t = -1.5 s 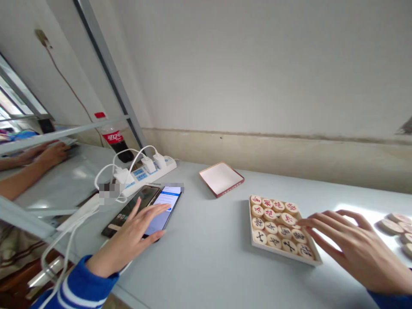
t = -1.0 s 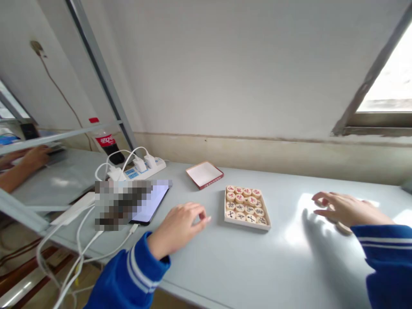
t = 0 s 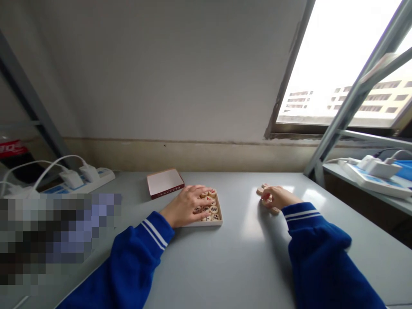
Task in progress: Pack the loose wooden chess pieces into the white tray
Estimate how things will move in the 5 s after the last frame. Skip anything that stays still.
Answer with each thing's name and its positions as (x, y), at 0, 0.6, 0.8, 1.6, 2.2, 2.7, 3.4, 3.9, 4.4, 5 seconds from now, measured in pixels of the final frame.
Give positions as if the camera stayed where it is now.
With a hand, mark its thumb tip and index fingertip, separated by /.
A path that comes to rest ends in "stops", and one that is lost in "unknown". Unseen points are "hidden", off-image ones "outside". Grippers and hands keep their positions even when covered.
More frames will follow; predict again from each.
round wooden chess piece: hidden (274, 210) (274, 210) (225, 206) (191, 204) stops
round wooden chess piece: hidden hidden hidden hidden hidden hidden (253, 192) (200, 201) stops
left hand: (211, 213)/(216, 202) (205, 208)/(210, 197) (205, 207)/(208, 198) (186, 204)/(175, 217) (189, 200)/(182, 215) (194, 201)/(180, 215) (194, 199)/(184, 213) (194, 199)/(183, 214) (193, 199)/(183, 213) (188, 201)/(180, 214)

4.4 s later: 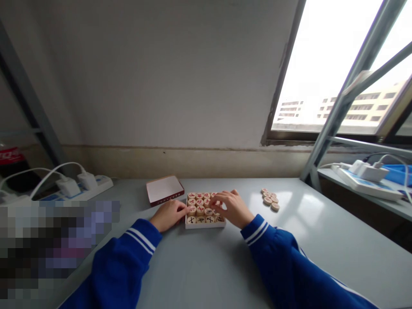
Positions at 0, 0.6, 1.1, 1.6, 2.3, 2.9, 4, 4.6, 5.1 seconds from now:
round wooden chess piece: hidden (253, 197) (212, 207) stops
round wooden chess piece: (275, 207) (275, 207) (275, 207) (252, 207) (218, 208) stops
round wooden chess piece: hidden hidden hidden hidden hidden hidden (269, 199) (233, 207) (203, 214)
left hand: (194, 206)/(184, 220) (188, 208)/(181, 221) (189, 209)/(182, 222) (188, 211)/(180, 228) (187, 215)/(183, 229) (188, 215)/(184, 228) (194, 204)/(185, 226) (195, 209)/(185, 225) (192, 210)/(185, 225)
right hand: (214, 202)/(213, 204) (251, 198)/(251, 199) (213, 213)/(210, 204) unknown

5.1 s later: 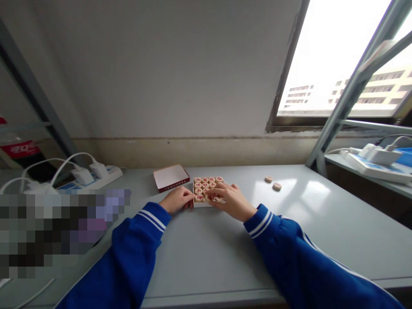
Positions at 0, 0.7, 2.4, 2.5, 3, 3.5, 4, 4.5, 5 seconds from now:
round wooden chess piece: (277, 186) (277, 186) (278, 186) (269, 187) (227, 194) (224, 197) stops
left hand: (198, 195)/(192, 208) (198, 195)/(192, 208) (196, 195)/(192, 208) (196, 195)/(192, 208) (197, 195)/(192, 208) (197, 195)/(192, 209) (198, 195)/(192, 208) (197, 196)/(192, 208) (181, 178)/(181, 177)
right hand: (209, 200)/(206, 193) (210, 197)/(209, 197) (275, 184)/(279, 189) (270, 187)/(273, 188) (228, 195)/(224, 190) (224, 200)/(223, 194) (225, 196)/(224, 194) (223, 197)/(219, 196) (224, 197)/(223, 198)

